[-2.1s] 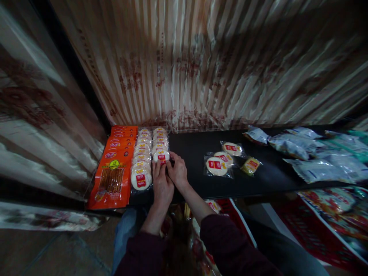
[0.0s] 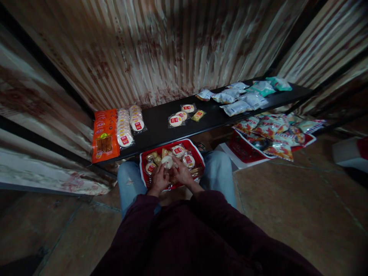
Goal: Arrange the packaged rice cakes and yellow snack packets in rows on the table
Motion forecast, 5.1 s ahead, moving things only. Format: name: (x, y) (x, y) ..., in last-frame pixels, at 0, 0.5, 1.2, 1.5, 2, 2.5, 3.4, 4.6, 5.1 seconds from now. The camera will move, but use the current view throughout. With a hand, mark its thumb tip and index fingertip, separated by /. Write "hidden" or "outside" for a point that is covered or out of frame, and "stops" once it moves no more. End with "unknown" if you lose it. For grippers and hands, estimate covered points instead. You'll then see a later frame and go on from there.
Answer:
round white rice cake packet with red label: (167, 162) (165, 162) (160, 165) (162, 165) (164, 167) (164, 166) (161, 164) (167, 165) (165, 162)
left hand: (166, 175)/(166, 164) (164, 171)/(162, 165) (157, 166)/(159, 165) (158, 165)/(160, 166) (159, 165)/(161, 164) (160, 165)/(159, 163) (158, 163)/(160, 161) (165, 167)/(164, 163) (161, 164)/(159, 161)
right hand: (174, 168)/(171, 158) (171, 169)/(168, 163) (169, 166)/(167, 161) (168, 165)/(167, 161) (170, 164)/(168, 161) (171, 165)/(170, 161) (167, 169)/(165, 165) (170, 164)/(168, 164) (170, 164)/(171, 158)

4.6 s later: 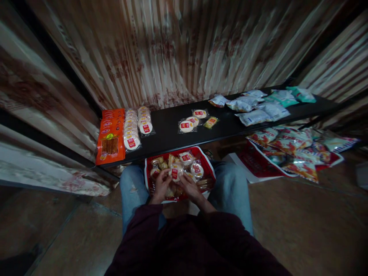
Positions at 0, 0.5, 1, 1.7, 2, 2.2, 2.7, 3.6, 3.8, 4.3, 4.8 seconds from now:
round white rice cake packet with red label: (175, 174) (173, 171) (172, 168) (158, 145) (154, 139) (153, 137) (151, 133) (149, 130) stops
left hand: (174, 176)/(172, 171) (169, 173)/(166, 168) (164, 171)/(164, 165) (151, 153)/(152, 147) (148, 148)/(148, 140) (147, 147)/(147, 139) (149, 144)/(147, 135) (154, 145)/(153, 136) stops
right hand: (179, 174)/(176, 173) (179, 174)/(180, 166) (177, 172)/(179, 165) (164, 148)/(165, 144) (161, 143)/(162, 136) (159, 140)/(160, 134) (157, 138)/(156, 131) (155, 135)/(154, 128) (155, 134)/(154, 128) (154, 127)/(154, 124) (153, 126)/(152, 124)

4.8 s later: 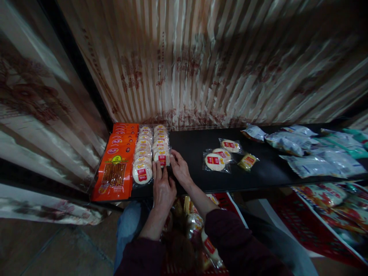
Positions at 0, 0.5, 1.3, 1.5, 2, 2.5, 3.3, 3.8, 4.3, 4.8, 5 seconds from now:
left hand: (168, 179)/(168, 165) (167, 179)/(167, 165) (168, 183)/(172, 172) (171, 192)/(176, 181) (181, 226)/(180, 207) (190, 250)/(190, 231) (189, 237)/(187, 220) (186, 231)/(186, 222) (182, 221)/(182, 218) (187, 225)/(183, 218) (189, 230)/(186, 218)
right hand: (171, 156)/(169, 151) (168, 153)/(169, 148) (175, 169)/(175, 159) (178, 180)/(173, 172) (183, 225)/(175, 207) (199, 248)/(193, 232) (202, 238)/(198, 222) (203, 241)/(197, 224) (205, 239)/(200, 222) (207, 238)/(203, 219) (207, 240)/(204, 219)

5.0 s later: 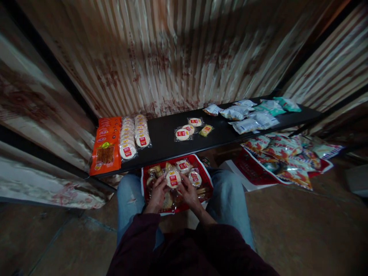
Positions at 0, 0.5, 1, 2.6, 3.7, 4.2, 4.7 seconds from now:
round white rice cake packet with red label: (173, 179) (171, 176) (169, 175) (162, 174) (172, 174) (169, 170) (159, 161)
left hand: (166, 177)/(165, 173) (164, 176)/(164, 172) (163, 176)/(159, 174) (161, 175)/(165, 175) (168, 179)/(165, 173) (163, 175)/(161, 172) (154, 166)/(153, 164)
right hand: (178, 180)/(178, 172) (177, 178)/(176, 173) (175, 177)/(175, 171) (169, 184)/(167, 175) (178, 178)/(176, 173) (176, 173)/(177, 165) (166, 163)/(167, 157)

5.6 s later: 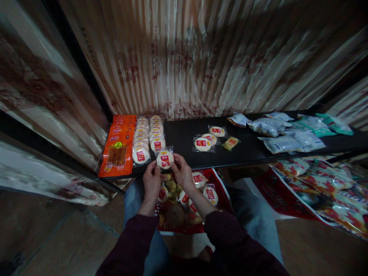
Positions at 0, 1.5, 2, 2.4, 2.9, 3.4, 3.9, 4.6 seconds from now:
round white rice cake packet with red label: (165, 159) (159, 151) stops
round white rice cake packet with red label: (184, 197) (184, 197) (184, 197) (184, 197) (184, 197) (184, 197) (184, 197) (197, 197)
left hand: (160, 166)/(158, 160) (160, 165)/(162, 156) (159, 165)/(162, 157) (159, 164)/(162, 156) (158, 165)/(162, 159) (160, 169)/(164, 165) (175, 192)/(179, 188) (192, 207)/(192, 198)
right hand: (171, 162)/(172, 155) (166, 155)/(166, 148) (165, 154)/(166, 146) (166, 154)/(166, 146) (167, 155)/(167, 147) (169, 163)/(167, 155) (180, 193)/(173, 184) (203, 193)/(201, 184)

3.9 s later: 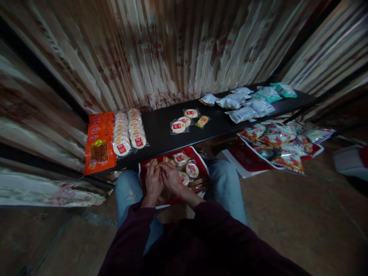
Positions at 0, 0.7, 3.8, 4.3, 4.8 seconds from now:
round white rice cake packet with red label: (183, 179) (183, 174) (166, 170) (163, 176) (167, 174)
left hand: (159, 173)/(163, 169) (176, 182)/(176, 175) (168, 181)/(164, 177) (160, 179)/(161, 177) (162, 178)/(163, 176)
right hand: (164, 172)/(157, 167) (185, 169)/(183, 162) (168, 180)/(168, 174) stops

